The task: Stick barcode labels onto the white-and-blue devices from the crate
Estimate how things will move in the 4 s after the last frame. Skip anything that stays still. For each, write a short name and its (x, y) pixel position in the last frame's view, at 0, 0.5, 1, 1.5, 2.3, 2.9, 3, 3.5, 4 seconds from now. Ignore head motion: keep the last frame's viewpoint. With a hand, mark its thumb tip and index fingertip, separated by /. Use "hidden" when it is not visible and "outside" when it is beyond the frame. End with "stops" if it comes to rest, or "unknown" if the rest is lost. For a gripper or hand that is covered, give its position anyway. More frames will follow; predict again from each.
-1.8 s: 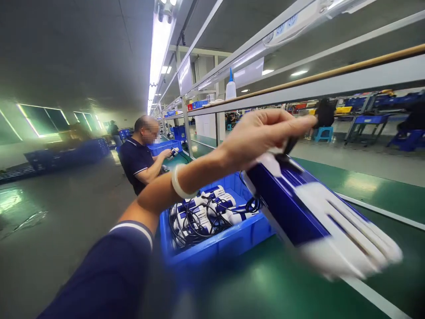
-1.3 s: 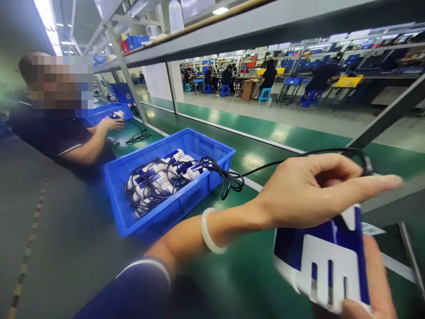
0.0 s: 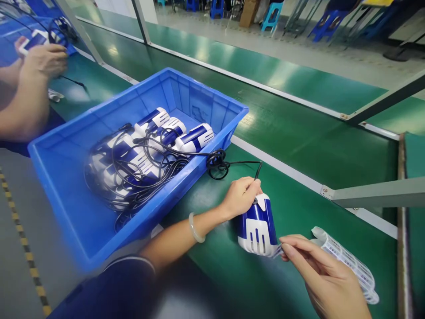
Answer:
white-and-blue device with black cord: (258, 225) (254, 225) (253, 225) (253, 225) (253, 226) (252, 231) (249, 230) (244, 226) (291, 140)
white barcode label: (275, 251) (256, 232) (257, 231) (257, 231) (257, 231) (254, 231) (252, 230) (237, 221) hidden
left hand: (259, 181)/(259, 196) (264, 185)/(265, 201) (265, 184)/(265, 200) (265, 186)/(265, 201) (264, 186)/(265, 202) (263, 187)/(264, 202) (262, 188)/(265, 202) (257, 175)/(271, 195) (256, 174)/(263, 180)
right hand: (282, 247)/(279, 243) (265, 236)/(273, 227) (264, 235)/(271, 229) (264, 234)/(271, 229) (260, 233)/(271, 223) (257, 226)/(260, 205) (247, 223)/(264, 203) (267, 176)/(259, 175) (387, 84)/(362, 93)

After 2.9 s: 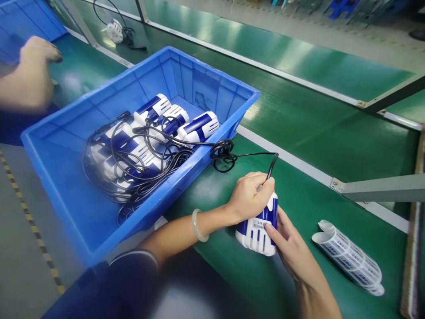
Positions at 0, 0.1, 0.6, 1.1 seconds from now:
white-and-blue device with black cord: (259, 225) (256, 224) (252, 220) (305, 129)
white barcode label: (261, 225) (258, 223) (244, 215) hidden
left hand: (274, 181)/(274, 196) (273, 181)/(274, 196) (268, 167)/(281, 189) (266, 167)/(273, 173)
right hand: (265, 220)/(267, 199) (254, 217)/(271, 196) (279, 168)/(268, 168) outside/(402, 71)

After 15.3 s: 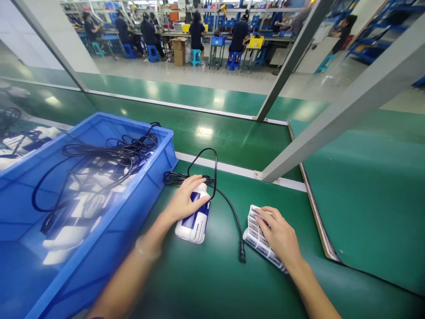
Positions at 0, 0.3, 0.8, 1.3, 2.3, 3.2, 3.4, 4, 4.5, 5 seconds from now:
white-and-blue device with black cord: (195, 214) (187, 216) (180, 215) (177, 216) (179, 213) (175, 214) stops
white barcode label: hidden hidden (216, 223) (220, 225) (200, 236) (187, 226) (186, 227) (187, 227) (187, 227) (190, 229)
left hand: (207, 197)/(207, 182) (204, 205)/(205, 196) (197, 200)/(200, 187) (193, 204)/(197, 179) (190, 205)/(194, 177) (184, 197)/(194, 183) (184, 196)/(194, 183) (184, 196)/(194, 182) (183, 197)/(194, 183) (183, 200)/(195, 184)
right hand: (259, 217)/(254, 211) (261, 213)/(258, 211) (222, 222)/(215, 216) (223, 228)/(223, 228) (205, 235)/(210, 223) (192, 228)/(201, 222) (192, 227)/(201, 222) (192, 227)/(202, 222) (192, 227)/(201, 221) (184, 227)/(208, 201)

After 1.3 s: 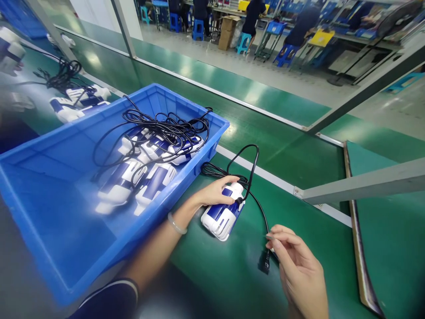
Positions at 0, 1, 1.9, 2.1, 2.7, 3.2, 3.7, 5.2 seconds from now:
white-and-blue device with black cord: (224, 212) (230, 211) (228, 211) (228, 211) (228, 211) (229, 211) (229, 211) (233, 210)
white barcode label: (269, 236) (243, 239) (229, 224) (229, 224) (229, 224) (229, 224) (228, 227) (234, 220)
left hand: (235, 203)/(240, 179) (237, 205)/(238, 176) (233, 195)/(239, 182) (232, 194)/(238, 182) (232, 194)/(238, 182) (232, 195)/(238, 183) (233, 198)/(241, 184) unknown
right hand: (273, 240)/(272, 240) (252, 241)/(255, 229) (237, 228)/(245, 225) (237, 227)/(245, 225) (236, 227)/(246, 225) (236, 227)/(245, 224) (225, 223)/(249, 205) (248, 191)/(251, 184)

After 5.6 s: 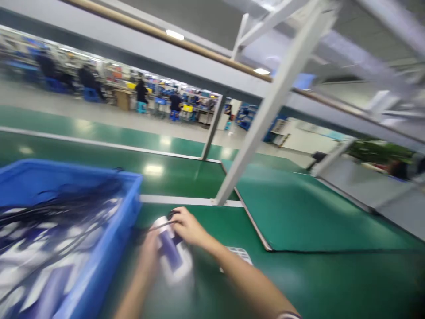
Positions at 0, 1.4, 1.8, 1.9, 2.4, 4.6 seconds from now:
white-and-blue device with black cord: (171, 252) (152, 181) (152, 181) (152, 181) (152, 181) hidden
right hand: (170, 226)/(169, 229) (146, 288)/(129, 271) unknown

